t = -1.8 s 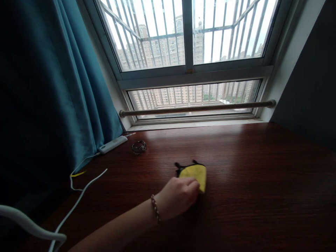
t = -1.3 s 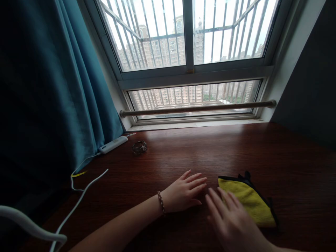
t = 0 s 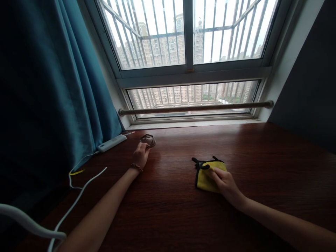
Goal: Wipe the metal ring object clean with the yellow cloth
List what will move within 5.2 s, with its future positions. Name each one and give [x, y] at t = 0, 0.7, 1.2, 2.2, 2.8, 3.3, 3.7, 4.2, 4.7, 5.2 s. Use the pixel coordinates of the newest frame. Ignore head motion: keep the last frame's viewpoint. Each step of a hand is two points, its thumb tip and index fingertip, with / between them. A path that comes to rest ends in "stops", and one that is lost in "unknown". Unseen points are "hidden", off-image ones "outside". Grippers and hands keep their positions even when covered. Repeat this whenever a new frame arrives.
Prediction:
yellow cloth with black trim: [210, 176] [211, 169] [209, 173] [211, 181] [210, 180] [210, 182] stops
shiny round ring object: [148, 141] [199, 158] [206, 165] [208, 166] [203, 162] [201, 166] stops
left hand: [151, 148]/[150, 146] [201, 173]/[205, 170] [207, 184]/[208, 161] [202, 176]/[208, 164] [205, 176]/[201, 156] [203, 178]/[204, 162] [206, 185]/[202, 157] [203, 180]/[204, 159] [207, 189]/[200, 151] [201, 174]/[205, 163]
right hand: [209, 171]/[207, 177] [207, 159]/[206, 150] [209, 162]/[207, 161] [205, 168]/[205, 168] [205, 163]/[205, 167] [203, 168]/[203, 168] [203, 163]/[205, 169] [204, 166]/[205, 169] [206, 163]/[204, 168] [203, 167]/[203, 169]

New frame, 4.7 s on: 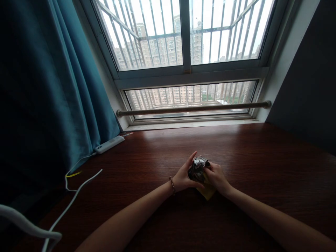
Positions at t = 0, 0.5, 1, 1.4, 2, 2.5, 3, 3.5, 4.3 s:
left hand: [203, 191]/[197, 153] [197, 176]/[202, 164] [204, 189]/[198, 156] [200, 180]/[200, 160] [202, 183]/[196, 154] [196, 168]/[197, 160] [203, 185]/[194, 153] [198, 176]/[200, 164] [200, 180]/[194, 157]

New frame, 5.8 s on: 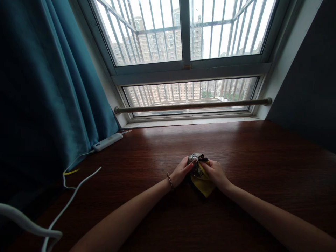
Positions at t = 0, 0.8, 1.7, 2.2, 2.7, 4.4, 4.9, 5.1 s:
yellow cloth with black trim: [203, 180] [204, 180] [204, 181] [206, 181] [204, 181] [205, 172] [203, 176] [204, 176]
left hand: [196, 165]/[198, 158] [197, 172]/[198, 158] [198, 173]/[195, 153] [202, 184]/[198, 153] [198, 172]/[200, 162] [198, 173]/[191, 156] [201, 178]/[193, 155] [202, 179]/[193, 155]
right hand: [200, 161]/[201, 168] [200, 162]/[200, 168] [198, 164]/[200, 167] [202, 161]/[204, 168] [200, 162]/[201, 168] [217, 150]/[209, 154] [203, 162]/[211, 153] [204, 160]/[213, 153]

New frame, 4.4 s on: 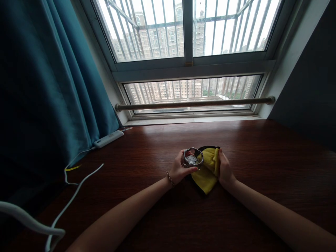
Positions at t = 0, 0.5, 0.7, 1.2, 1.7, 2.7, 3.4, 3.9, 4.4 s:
yellow cloth with black trim: [206, 171] [204, 174] [205, 174] [204, 175] [202, 173] [201, 174] [201, 179] [200, 178] [199, 179]
right hand: [218, 149]/[210, 152] [204, 161]/[213, 152] [205, 159]/[214, 152] [209, 158]/[209, 156] [200, 167]/[196, 162] [202, 171]/[199, 163] [202, 167]/[198, 168] [193, 176]/[193, 160] [199, 174]/[195, 163]

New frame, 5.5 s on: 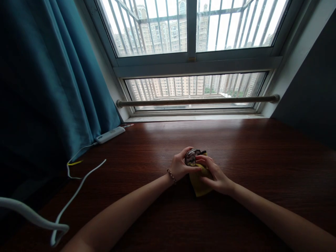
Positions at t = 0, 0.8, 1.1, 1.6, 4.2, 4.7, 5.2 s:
yellow cloth with black trim: [200, 177] [200, 181] [198, 180] [194, 179] stops
shiny round ring object: [192, 158] [195, 162] [194, 158] [192, 157] hidden [189, 155] [187, 151]
left hand: [200, 170]/[194, 149] [204, 176]/[197, 150] [201, 172]/[196, 149] [199, 166]/[192, 147] unknown
right hand: [202, 177]/[197, 158] [199, 173]/[197, 160] [200, 174]/[196, 159] [194, 182]/[193, 157] [190, 189]/[186, 164] [193, 175]/[194, 152] [192, 182]/[191, 159]

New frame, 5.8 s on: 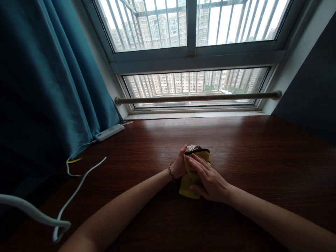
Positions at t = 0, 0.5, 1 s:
right hand: [191, 187]/[189, 162] [194, 172]/[197, 151] [195, 172]/[197, 152]

